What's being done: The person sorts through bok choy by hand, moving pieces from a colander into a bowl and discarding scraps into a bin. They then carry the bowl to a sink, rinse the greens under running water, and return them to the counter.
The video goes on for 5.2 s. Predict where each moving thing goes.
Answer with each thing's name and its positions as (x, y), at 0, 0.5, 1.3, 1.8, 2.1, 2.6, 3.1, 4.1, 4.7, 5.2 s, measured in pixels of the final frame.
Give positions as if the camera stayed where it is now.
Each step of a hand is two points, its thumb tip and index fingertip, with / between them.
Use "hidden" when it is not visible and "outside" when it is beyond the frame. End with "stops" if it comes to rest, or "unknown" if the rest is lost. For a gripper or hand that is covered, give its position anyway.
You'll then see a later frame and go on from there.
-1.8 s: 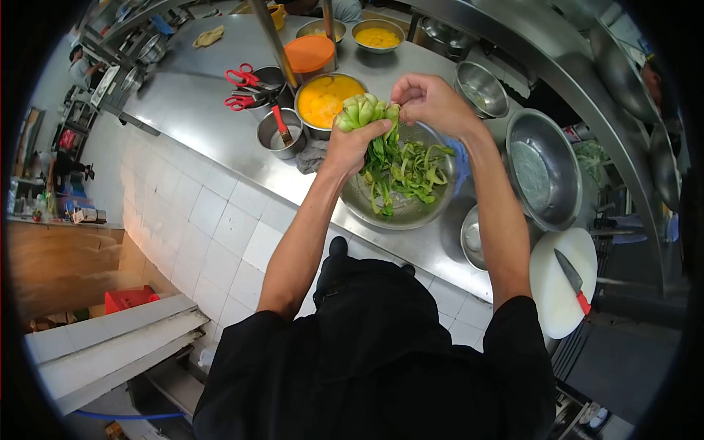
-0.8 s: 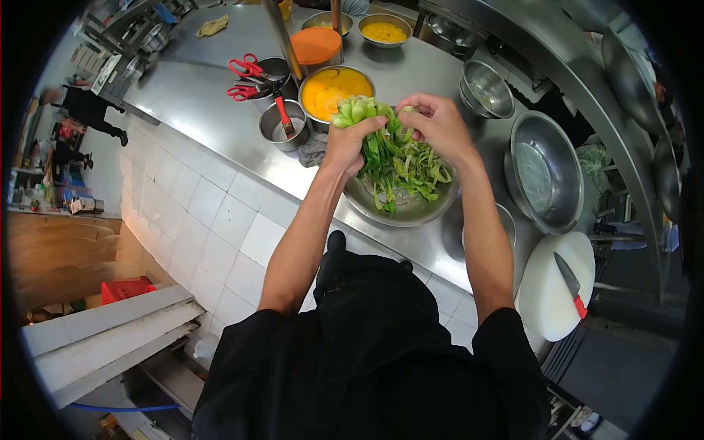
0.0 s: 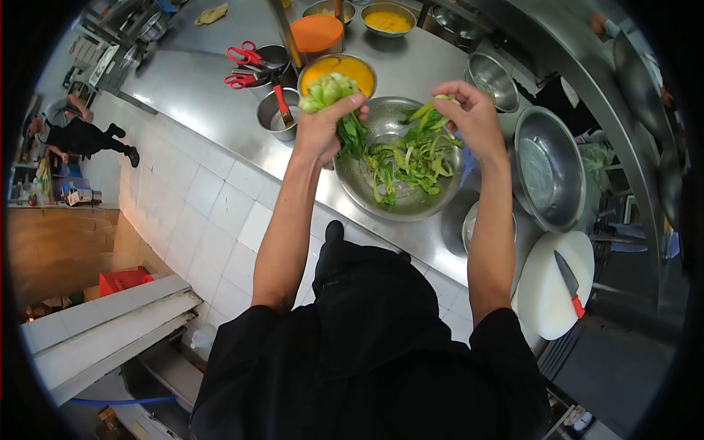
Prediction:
bunch of bok choy: (336, 108) (335, 112) (336, 117) (381, 123) (400, 134) (514, 281) (548, 371) (597, 309) (597, 310) (605, 325)
steel colander: (398, 158) (398, 158) (398, 158) (411, 158) (442, 168) (515, 298) (549, 386) (603, 321) (596, 315) (591, 335)
pile of green leaf scraps: (411, 164) (411, 164) (411, 164) (429, 156) (473, 174) (540, 304) (555, 388) (591, 329) (591, 329) hidden
single bok choy leaf: (427, 112) (413, 137) hidden hidden hidden hidden hidden hidden hidden hidden
left hand: (363, 100)/(354, 89) (346, 98)/(342, 85) (354, 107)/(348, 91) (400, 124)/(393, 110) (426, 136)/(417, 117) (531, 280)/(531, 261) (555, 372)/(560, 361) (602, 308)/(603, 304) (603, 309)/(604, 304) (609, 327)/(610, 320)
right hand: (436, 102)/(432, 97) (407, 156)/(408, 152) (461, 160)/(470, 157) (459, 177)/(461, 177) (481, 202)/(480, 190) (531, 299)/(554, 269) (548, 380)/(566, 362) (595, 323)/(596, 322) (583, 318)/(584, 315) (586, 343)/(585, 340)

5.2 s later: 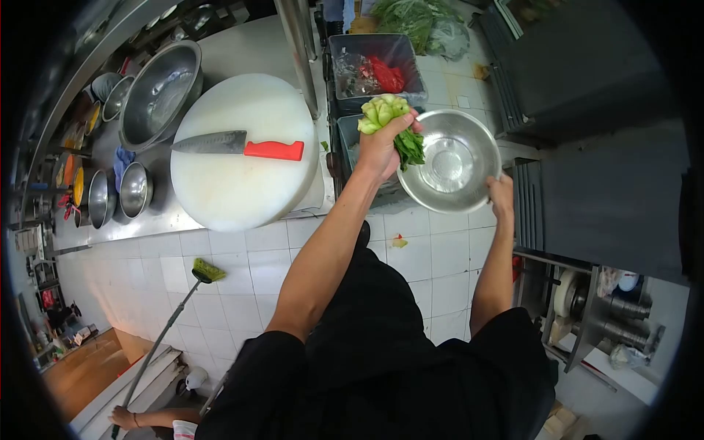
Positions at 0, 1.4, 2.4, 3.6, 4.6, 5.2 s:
bunch of bok choy: (392, 124) (139, 360) outside outside outside outside
steel colander: (449, 162) (67, 208) (75, 333) hidden hidden hidden
small steel bowl: (135, 190) (135, 190) (167, 382) outside outside outside
left hand: (409, 118)/(405, 106) (132, 357)/(131, 356) outside outside outside outside
right hand: (487, 181)/(484, 178) (102, 189)/(105, 185) (153, 378)/(154, 382) outside outside outside

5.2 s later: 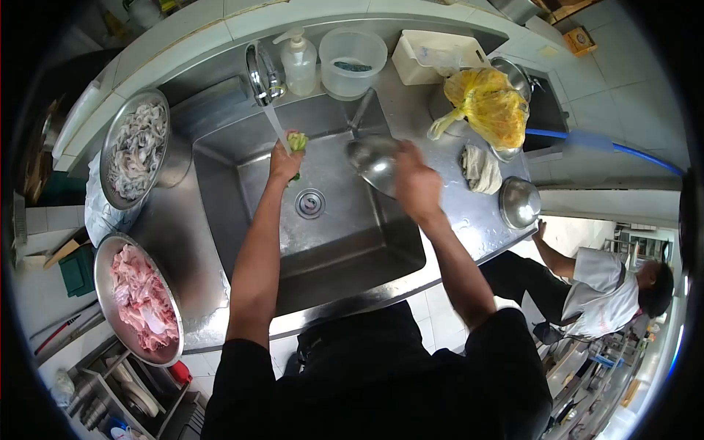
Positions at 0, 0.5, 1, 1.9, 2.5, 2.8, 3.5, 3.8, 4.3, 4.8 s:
bunch of bok choy: (296, 148) (308, 172) (282, 175) (304, 172) (302, 162) (304, 163) (305, 157) (300, 158) (310, 157) (271, 177)
small steel bowl: (377, 165) (464, 203) stops
left hand: (300, 149)/(297, 134) (314, 161)/(309, 147) (283, 168)/(284, 154) (309, 166)/(305, 154) (306, 158)/(302, 146) (310, 162)/(308, 147) (312, 157)/(306, 145) (305, 154)/(297, 144) (314, 150)/(312, 137) (273, 156)/(275, 149)
right hand: (404, 174)/(402, 160) (399, 254)/(396, 249) (281, 150)/(276, 149) (315, 148)/(313, 146) (302, 151)/(302, 139) (303, 151)/(297, 146) (304, 148)/(299, 142) (296, 141)/(290, 141) (320, 143)/(323, 133) (253, 146)/(258, 148)

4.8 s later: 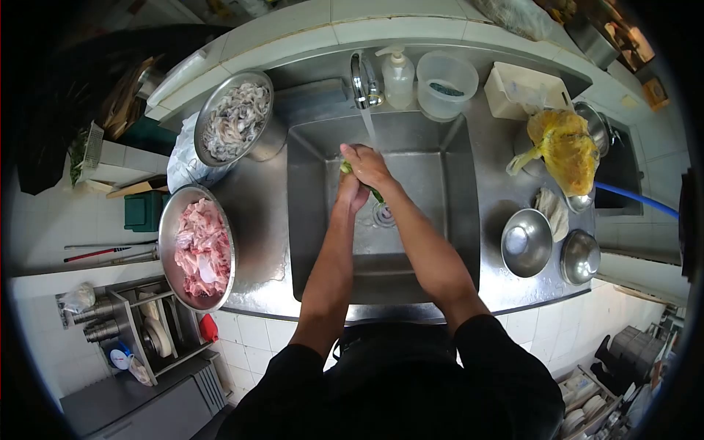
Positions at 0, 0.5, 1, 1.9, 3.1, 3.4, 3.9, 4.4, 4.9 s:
bunch of bok choy: (356, 175) (393, 145) (410, 154) (426, 159) (384, 168) (399, 180) (421, 181) (521, 218) (521, 218)
small steel bowl: (526, 242) (526, 242) (526, 242) (420, 180) (384, 160) (400, 171) (432, 181) (526, 218) (526, 218)
left hand: (362, 157)/(365, 151) (402, 138)/(394, 128) (400, 153)/(409, 141) (431, 165)/(428, 140) (389, 147)/(385, 136) (402, 149)/(405, 143) (379, 145)/(379, 151) (378, 155)/(381, 155) (350, 117)/(361, 105)
right hand: (346, 143)/(350, 147) (406, 136)/(399, 134) (432, 226)/(428, 218) (438, 197)/(434, 196) (410, 170)/(407, 167) (425, 185)/(423, 181) (457, 203)/(455, 198) (465, 239)/(463, 233) (370, 110)/(369, 104)

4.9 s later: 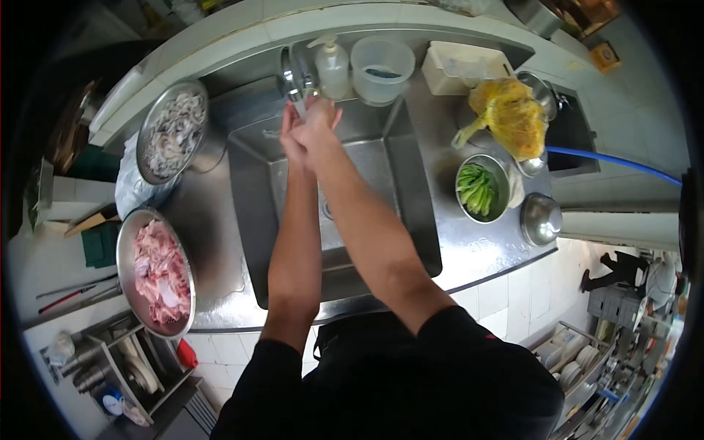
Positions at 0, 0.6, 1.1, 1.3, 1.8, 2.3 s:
bunch of bok choy: (477, 189) (477, 189) (466, 199) (465, 236) (447, 396) outside
small steel bowl: (483, 188) (483, 188) (469, 201) (469, 239) (449, 399) outside
left hand: (285, 113)/(296, 99) (284, 101)/(286, 94) (325, 236)/(332, 226) (360, 259)/(366, 251) (403, 328)/(418, 319) (408, 364)/(405, 359)
right hand: (306, 103)/(305, 97) (452, 232)/(447, 241) (481, 226)/(476, 223) (478, 265)/(472, 259) (445, 411)/(443, 406) outside

